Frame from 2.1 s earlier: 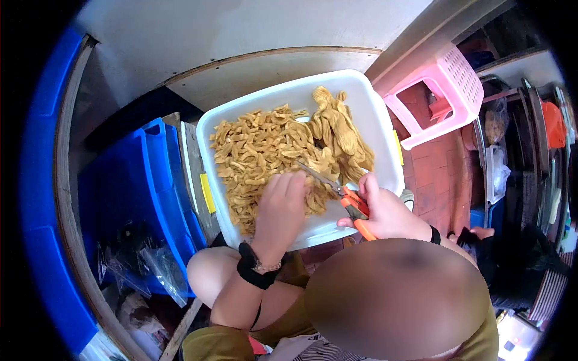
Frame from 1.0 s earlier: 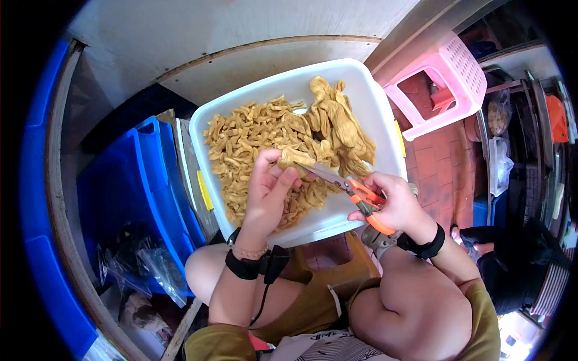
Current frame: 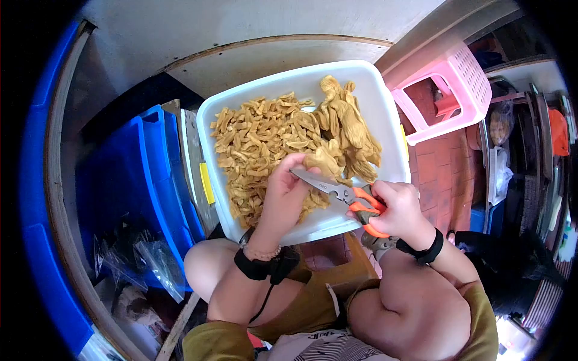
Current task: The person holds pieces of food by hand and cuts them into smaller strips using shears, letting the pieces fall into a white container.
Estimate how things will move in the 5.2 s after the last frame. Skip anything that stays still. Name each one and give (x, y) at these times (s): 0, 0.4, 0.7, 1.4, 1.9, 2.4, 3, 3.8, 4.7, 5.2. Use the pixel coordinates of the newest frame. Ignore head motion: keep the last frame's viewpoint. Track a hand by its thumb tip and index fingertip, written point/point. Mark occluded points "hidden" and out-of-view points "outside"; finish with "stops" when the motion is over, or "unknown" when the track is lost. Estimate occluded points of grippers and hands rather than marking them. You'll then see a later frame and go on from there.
orange-handled shears: (348, 195) (357, 190) (357, 189) (356, 192) (359, 192) (362, 199) (361, 192) (356, 192) (350, 189) (355, 189)
short chunk of yellow pickled vegetable: (316, 163) (292, 149) (306, 155) (298, 165) (302, 161) (303, 162) (300, 161) (314, 167) (306, 170) (294, 157)
left hand: (311, 169)/(309, 155) (284, 151)/(289, 140) (303, 161)/(307, 149) (299, 170)/(293, 158) (303, 163)/(301, 155) (294, 167)/(296, 154) (291, 165)/(292, 152) (313, 174)/(317, 164) (312, 175)/(308, 171) (296, 162)/(295, 157)
right hand: (361, 210)/(381, 199) (355, 215)/(384, 196) (351, 218)/(378, 198) (353, 217)/(379, 205) (356, 222)/(379, 204) (362, 219)/(370, 219) (358, 218)/(381, 213) (351, 225)/(371, 192) (343, 217)/(372, 195) (351, 216)/(381, 200)

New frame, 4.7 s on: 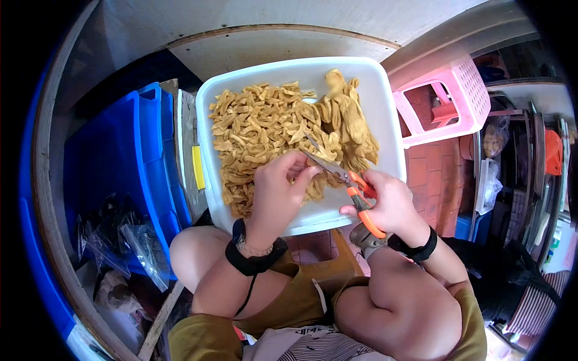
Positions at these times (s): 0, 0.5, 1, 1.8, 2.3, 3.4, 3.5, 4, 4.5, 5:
orange-handled shears: (350, 183) (354, 184) (352, 189) (349, 185) (348, 187) (380, 177) (382, 187) (300, 264) (313, 227) (391, 180)
short chunk of yellow pickled vegetable: (308, 160) (297, 145) (311, 157) (309, 157) hidden hidden hidden hidden hidden hidden
left hand: (314, 166)/(309, 162) (299, 151)/(298, 145) (309, 164)/(310, 160) (305, 164)/(306, 162) (300, 161)/(301, 158) (328, 207)/(327, 202) (334, 214)/(334, 209) (345, 222)/(345, 212) (347, 226)/(342, 212) (314, 162)/(319, 150)
right hand: (341, 211)/(370, 191) (348, 211)/(378, 198) (346, 217)/(374, 195) (346, 209)/(375, 190) (366, 205)/(379, 195) (363, 200)/(383, 194) (360, 221)/(373, 203) (308, 295)/(294, 249) (323, 276)/(314, 234) (366, 213)/(382, 199)

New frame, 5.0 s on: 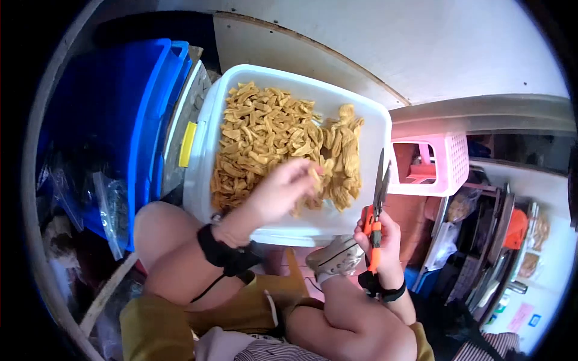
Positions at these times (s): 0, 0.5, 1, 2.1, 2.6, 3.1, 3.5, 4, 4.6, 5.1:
orange-handled shears: (376, 215) (361, 205) (370, 207) (370, 237) (366, 281) (360, 277) (362, 278) (357, 272) (358, 271) (354, 266)
small scrap of yellow pickled vegetable: (313, 175) (314, 163) (310, 161) (334, 212) (353, 264) (348, 259) (347, 255) (346, 251) (346, 255) (341, 245)
left hand: (314, 179)/(321, 170) (305, 165)/(314, 148) (305, 163)/(309, 146) (331, 215)/(332, 206) (350, 264)/(351, 260) (345, 257)/(346, 254) (343, 256)/(343, 253) (342, 255)/(341, 252) (341, 257)/(340, 253) (339, 251)/(336, 249)
right hand: (347, 237)/(362, 229) (351, 222)/(373, 210) (356, 222)/(384, 210) (380, 248)/(392, 238) (376, 289)/(386, 283) (366, 284)/(375, 283) (367, 286)/(375, 281) (365, 284)/(373, 274) (367, 281)/(373, 269) (363, 277)/(371, 270)

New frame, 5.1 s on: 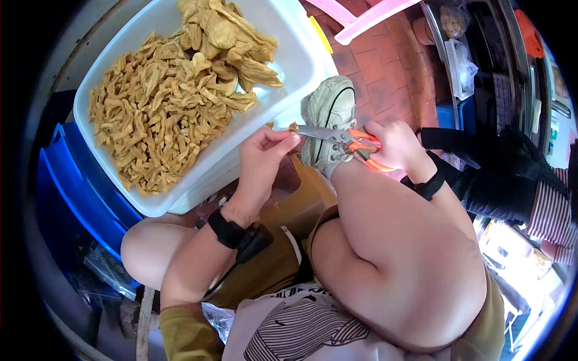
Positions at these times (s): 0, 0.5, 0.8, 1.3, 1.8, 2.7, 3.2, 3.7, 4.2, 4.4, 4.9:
orange-handled shears: (347, 139) (339, 135) (335, 136) (356, 135) (316, 78) (296, 33) (273, 106) (259, 37) (193, 43) (193, 82) (195, 106)
small scrap of yellow pickled vegetable: (294, 128) (285, 123) (282, 122) (307, 153) (140, 96) hidden hidden hidden hidden hidden hidden
long broad slab of yellow pickled vegetable: (224, 29) (224, 29) (224, 29) (224, 29) (224, 29) (224, 29) (185, 91) (194, 83) (239, 68) (241, 94) (221, 101)
left hand: (296, 137)/(291, 137) (288, 132)/(283, 129) (286, 131)/(282, 128) (300, 159)/(296, 140) (135, 113)/(123, 97) (99, 114)/(102, 104) (85, 120)/(117, 79) (84, 124)/(110, 82) (89, 129)/(116, 72) (133, 115)/(136, 81) (116, 111)/(132, 90)
right hand: (368, 147)/(373, 133) (361, 146)/(371, 135) (356, 146)/(362, 135) (373, 147)/(383, 135) (323, 117)/(336, 116) (304, 55)/(314, 44) (304, 109)/(308, 85) (242, 98)/outside (186, 105)/(198, 51) (204, 132)/(202, 82) (215, 167)/(202, 106)

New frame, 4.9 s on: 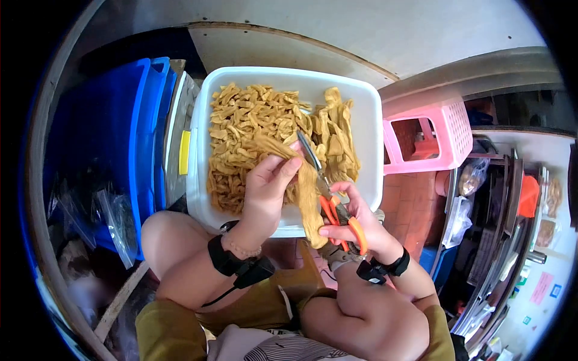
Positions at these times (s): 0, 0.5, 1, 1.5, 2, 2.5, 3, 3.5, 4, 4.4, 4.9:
orange-handled shears: (327, 192) (376, 192) (354, 196) (400, 173) (367, 183) (385, 168) (386, 171) (389, 172) (373, 179) (338, 199) (337, 197)
long broad slab of yellow pickled vegetable: (305, 180) (301, 168) (308, 174) (331, 223) (320, 231) (332, 214) (327, 217) (329, 223) (301, 188) (304, 180) (310, 188)
left hand: (293, 155)/(301, 147) (305, 160)/(309, 156) (312, 169)/(309, 156) (339, 233)/(326, 220) (335, 233)/(323, 229) (340, 219)/(333, 208) (342, 221)/(334, 216) (333, 208)/(336, 223) (313, 176)/(318, 171) (305, 170)/(308, 168) (313, 180)/(315, 177)
right hand: (321, 235)/(327, 194) (379, 207)/(402, 189) (344, 218)/(368, 202) (357, 198)/(373, 181) (341, 216)/(355, 195) (355, 201)/(362, 190) (353, 208)/(361, 190) (358, 213)/(362, 193) (350, 195)/(366, 183) (329, 227)/(348, 204) (324, 230)/(345, 198)

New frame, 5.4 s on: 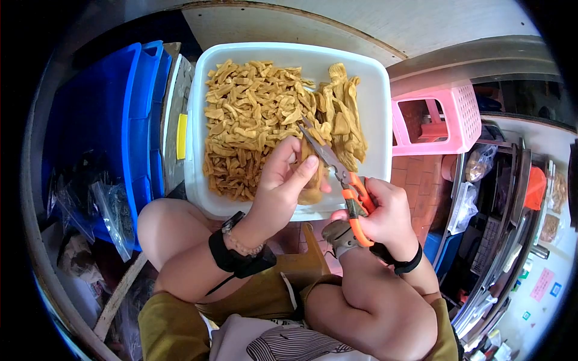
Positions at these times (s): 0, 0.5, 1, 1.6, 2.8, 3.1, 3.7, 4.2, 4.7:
long broad slab of yellow pickled vegetable: (311, 173) (308, 157) (301, 147) (300, 151) (301, 138) (306, 140) (307, 138) (298, 137) (308, 140)
left hand: (314, 155)/(316, 154) (310, 147)/(314, 148) (299, 143)/(293, 149) (300, 143)/(296, 150) (298, 141)/(297, 131) (301, 145)/(296, 135) (304, 148)/(285, 135) (302, 151)/(277, 139) (306, 155)/(285, 145)
right hand: (333, 215)/(370, 201) (336, 212)/(365, 192) (326, 221)/(360, 201) (326, 220)/(357, 204) (331, 220)/(363, 202) (340, 230)/(356, 212) (325, 218)/(357, 193) (330, 218)/(364, 198) (327, 221)/(364, 198)

